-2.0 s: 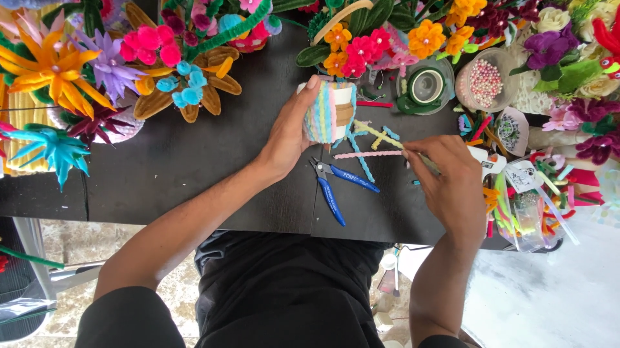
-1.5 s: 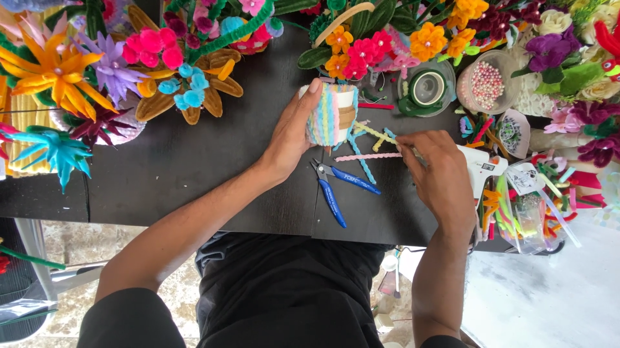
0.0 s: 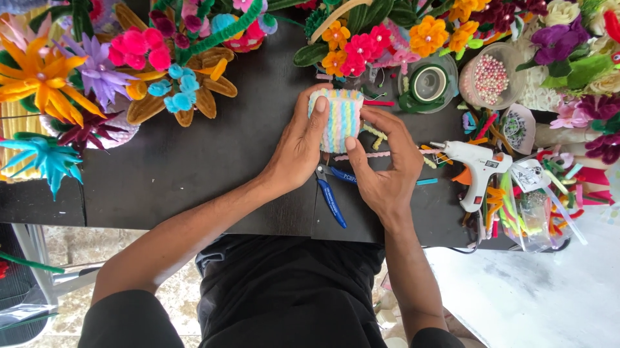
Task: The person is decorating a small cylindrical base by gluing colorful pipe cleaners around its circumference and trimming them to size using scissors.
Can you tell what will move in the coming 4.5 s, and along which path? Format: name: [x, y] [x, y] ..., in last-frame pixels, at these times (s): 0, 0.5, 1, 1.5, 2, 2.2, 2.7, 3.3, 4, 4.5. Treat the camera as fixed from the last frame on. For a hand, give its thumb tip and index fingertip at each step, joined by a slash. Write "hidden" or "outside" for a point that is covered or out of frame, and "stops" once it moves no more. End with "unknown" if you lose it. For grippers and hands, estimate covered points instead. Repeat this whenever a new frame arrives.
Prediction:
left hand: [318, 101]/[329, 83] [324, 102]/[335, 82] [342, 117]/[346, 93] [351, 125]/[348, 92] [352, 134]/[343, 100] [352, 131]/[341, 97] [342, 121]/[335, 89] [354, 137]/[338, 93] [345, 128]/[333, 91] [315, 98]/[324, 99]
right hand: [349, 136]/[362, 111] [347, 135]/[364, 112] [362, 137]/[379, 106] [361, 133]/[358, 121] [355, 131]/[354, 133] [355, 129]/[354, 133] [357, 132]/[357, 132] [361, 133]/[363, 142] [361, 129]/[360, 133] [350, 146]/[350, 139]

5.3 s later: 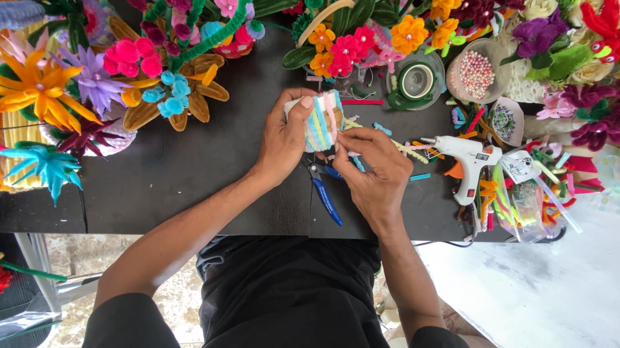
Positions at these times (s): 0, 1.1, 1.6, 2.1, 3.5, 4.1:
left hand: [304, 100]/[314, 97] [304, 99]/[314, 103] [311, 103]/[319, 97] [337, 133]/[323, 92] [346, 139]/[341, 120] [343, 139]/[341, 127]
right hand: [341, 143]/[339, 137] [335, 142]/[337, 132] [340, 141]/[340, 134] [345, 125]/[342, 113] [351, 124]/[345, 117] [355, 129]/[351, 116]

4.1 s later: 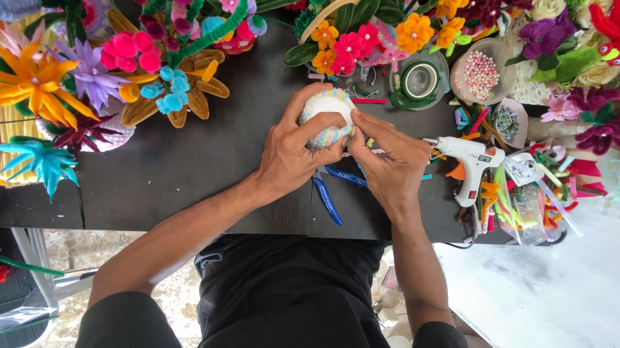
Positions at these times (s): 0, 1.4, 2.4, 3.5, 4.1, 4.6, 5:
small cup covered in pastel pipe cleaners: [327, 118] [312, 104] [325, 116] [332, 124] [332, 125] [331, 126] [334, 135]
long pale pink pipe cleaner: [379, 151] [379, 151] [427, 142] [348, 143] [344, 154] [341, 157] [339, 185]
long pale yellow pipe cleaner: hidden [374, 132] [390, 111] stops
left hand: [344, 138]/[343, 125] [319, 102]/[312, 85] [321, 110]/[326, 79] [346, 129]/[337, 90] [353, 138]/[338, 94] [348, 136]/[335, 96] [356, 147]/[345, 103]
right hand: [358, 127]/[354, 114] [383, 145]/[380, 134] [428, 127]/[431, 124] [350, 148]/[357, 135] [345, 150]/[352, 139] [340, 155]/[348, 144] [355, 134]/[354, 129]

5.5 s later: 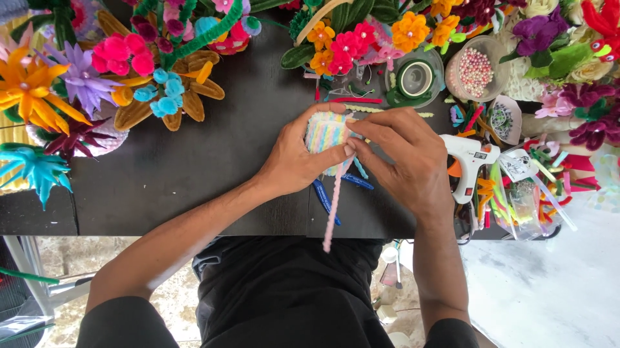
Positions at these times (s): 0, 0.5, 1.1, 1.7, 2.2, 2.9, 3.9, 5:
small cup covered in pastel pipe cleaners: [329, 141] [330, 143] [331, 143] [318, 119] [319, 119] [310, 110] stops
blue-handled cutters: [328, 187] [328, 187] [328, 187] [328, 187] [328, 187] [328, 182] [347, 173] [349, 173]
long pale pink pipe cleaner: [335, 195] [340, 193] [342, 187] [352, 157] [351, 148] [367, 141] [378, 136] [378, 134]
left hand: [351, 150]/[343, 107] [352, 152]/[344, 109] [354, 154]/[344, 107] [330, 120]/[316, 93] [334, 128]/[321, 93] [325, 122]/[303, 89] [332, 133]/[303, 83] [331, 132]/[304, 86]
right hand: [349, 136]/[349, 127] [351, 136]/[347, 129] [349, 138]/[347, 136] [346, 154]/[349, 153] [346, 152]/[343, 154] [327, 200]/[351, 171] [354, 184]/[335, 168] [355, 181]/[334, 173]

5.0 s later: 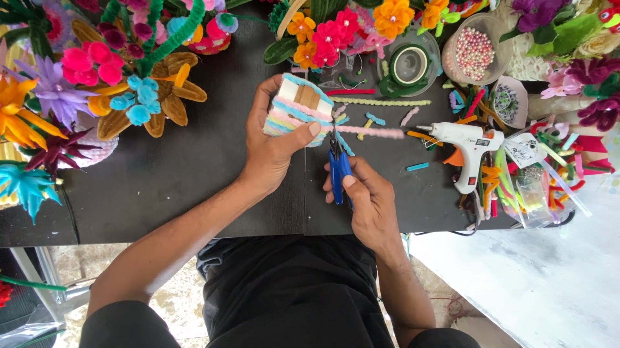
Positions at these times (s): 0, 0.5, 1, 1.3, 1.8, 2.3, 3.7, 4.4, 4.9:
small cup covered in pastel pipe cleaners: [299, 109] [302, 111] [291, 103] [293, 104] [298, 109] [299, 112] [306, 116] [309, 114] [317, 135]
blue-handled cutters: [339, 169] [338, 168] [335, 179] [321, 181] [316, 183] stops
left hand: [319, 128]/[289, 81] [322, 131]/[292, 83] [310, 117]/[279, 75] [311, 121]/[280, 78] [320, 129]/[283, 84] [324, 131]/[285, 85] [333, 140]/[294, 87] [336, 142]/[305, 90] [322, 138]/[328, 97]
right hand: [347, 177]/[326, 170] [345, 173]/[321, 180] [328, 192]/[343, 161] [316, 190]/[333, 162] [325, 141]/[336, 128] [325, 141]/[333, 129] [331, 137]/[331, 136] [337, 142]/[337, 140] [339, 136]/[335, 124]

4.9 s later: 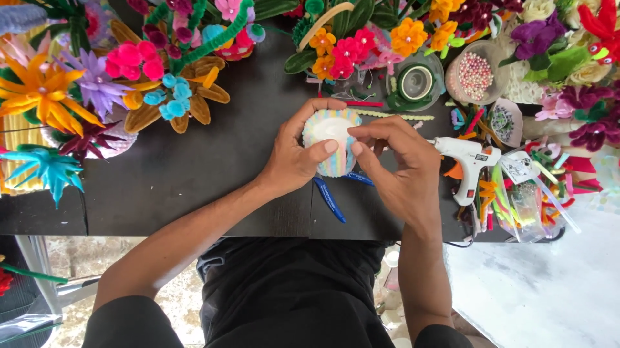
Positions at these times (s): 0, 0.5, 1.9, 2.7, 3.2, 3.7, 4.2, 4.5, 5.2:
small cup covered in pastel pipe cleaners: [331, 141] [333, 143] [334, 148] [327, 134] [325, 130] [330, 138] [328, 137] [328, 130] [325, 128]
left hand: [336, 144]/[342, 107] [340, 150]/[340, 111] [342, 147]/[349, 115] [324, 123]/[334, 103] [318, 114]/[330, 97] [331, 130]/[338, 103] [337, 139]/[336, 102] [347, 151]/[333, 100] [347, 151]/[328, 95]
right hand: [353, 142]/[351, 131] [359, 144]/[355, 138] [351, 159]/[351, 143] [345, 155]/[349, 146] [345, 156]/[350, 144] [361, 142]/[366, 119] [351, 140]/[353, 127] [355, 143]/[355, 133] [352, 143]/[354, 137]

